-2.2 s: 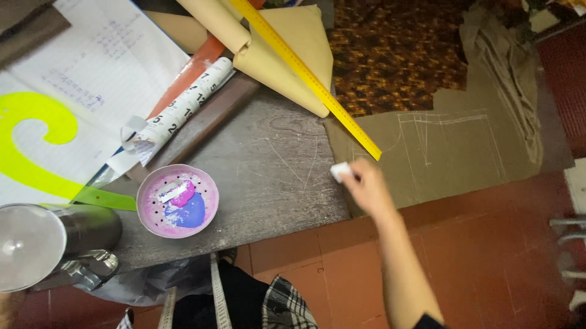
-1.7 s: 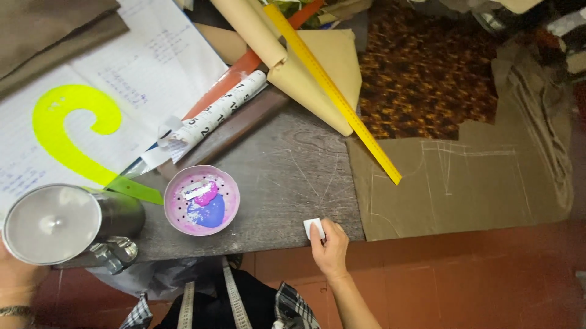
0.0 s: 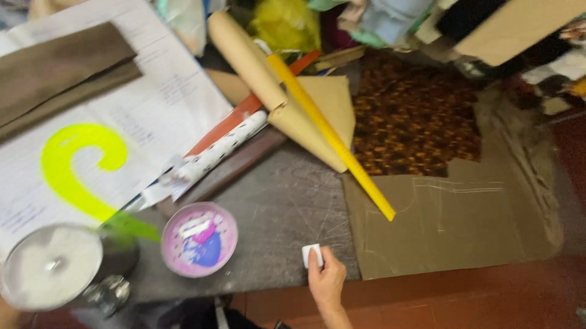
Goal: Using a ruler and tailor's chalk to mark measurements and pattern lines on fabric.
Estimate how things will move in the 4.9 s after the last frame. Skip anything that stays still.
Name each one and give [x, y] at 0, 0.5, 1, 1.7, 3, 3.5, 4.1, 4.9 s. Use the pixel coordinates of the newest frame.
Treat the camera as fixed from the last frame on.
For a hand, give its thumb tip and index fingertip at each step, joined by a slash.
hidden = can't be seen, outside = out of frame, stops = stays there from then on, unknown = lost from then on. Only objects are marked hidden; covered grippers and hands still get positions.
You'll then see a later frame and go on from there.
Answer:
white tailor's chalk: [311, 255] [313, 239] [324, 265] [336, 200] [288, 260] outside outside [238, 243]
round chalk container with pink perforated top: [199, 239] [199, 239] [199, 239] [211, 230] [282, 229] stops
right hand: [313, 252]/[316, 262] [316, 238]/[311, 246] [326, 267]/[329, 252] [341, 200]/[340, 190] [292, 255]/[292, 250] unknown

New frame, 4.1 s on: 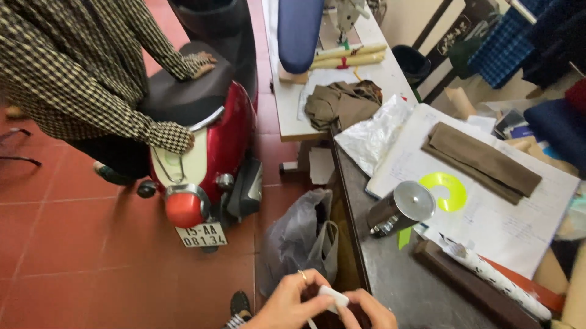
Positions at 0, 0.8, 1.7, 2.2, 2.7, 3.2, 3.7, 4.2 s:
white tailor's chalk: [333, 298] [460, 315] [470, 327] outside outside [448, 325] outside outside
small razor blade: [461, 277] [461, 277] [461, 277] [461, 277] [461, 277] [461, 277] outside outside
left hand: [335, 295]/[328, 295] [277, 260]/[280, 260] [329, 145]/[327, 98] [364, 264]/[369, 246] outside [453, 328]/[448, 321] outside outside
right hand: [338, 302]/[338, 311] outside outside outside outside outside outside outside

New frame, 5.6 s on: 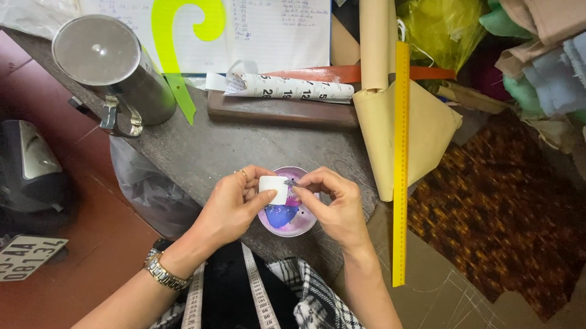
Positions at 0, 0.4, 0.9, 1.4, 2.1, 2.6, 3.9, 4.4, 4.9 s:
small razor blade: [292, 184] [291, 185] [287, 210] [288, 197] [287, 198] [288, 191] [289, 188] [288, 193] [293, 196]
left hand: [275, 195]/[279, 179] [274, 194]/[278, 179] [271, 194]/[274, 181] [273, 194]/[276, 182] [273, 193]/[277, 181] [274, 194]/[276, 181] [273, 191]/[276, 180] [273, 191]/[276, 181] [270, 189]/[277, 166]
right hand: [295, 190]/[298, 186] [294, 192]/[295, 189] [290, 209]/[287, 205] [291, 201]/[290, 199] [291, 202]/[288, 199] [293, 195]/[293, 194] [291, 194]/[292, 190] [291, 197]/[290, 194] [299, 200]/[295, 196]

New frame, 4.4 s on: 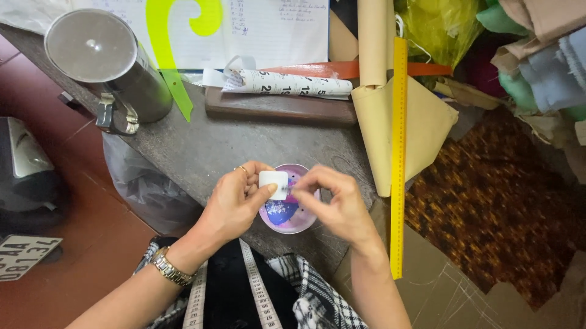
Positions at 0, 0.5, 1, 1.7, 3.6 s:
white tailor's chalk: [273, 185] [273, 182] [278, 190] [272, 195] [258, 170]
small razor blade: [289, 189] [295, 193] [313, 184] [284, 208] hidden
left hand: [273, 188]/[276, 177] [270, 185]/[278, 163] [277, 197]/[282, 190] [277, 191]/[275, 201] [182, 59]/[156, 61]
right hand: [292, 193]/[291, 190] [300, 196]/[297, 192] [317, 190]/[312, 184] [289, 210]/[289, 217] [262, 151]/[269, 177]

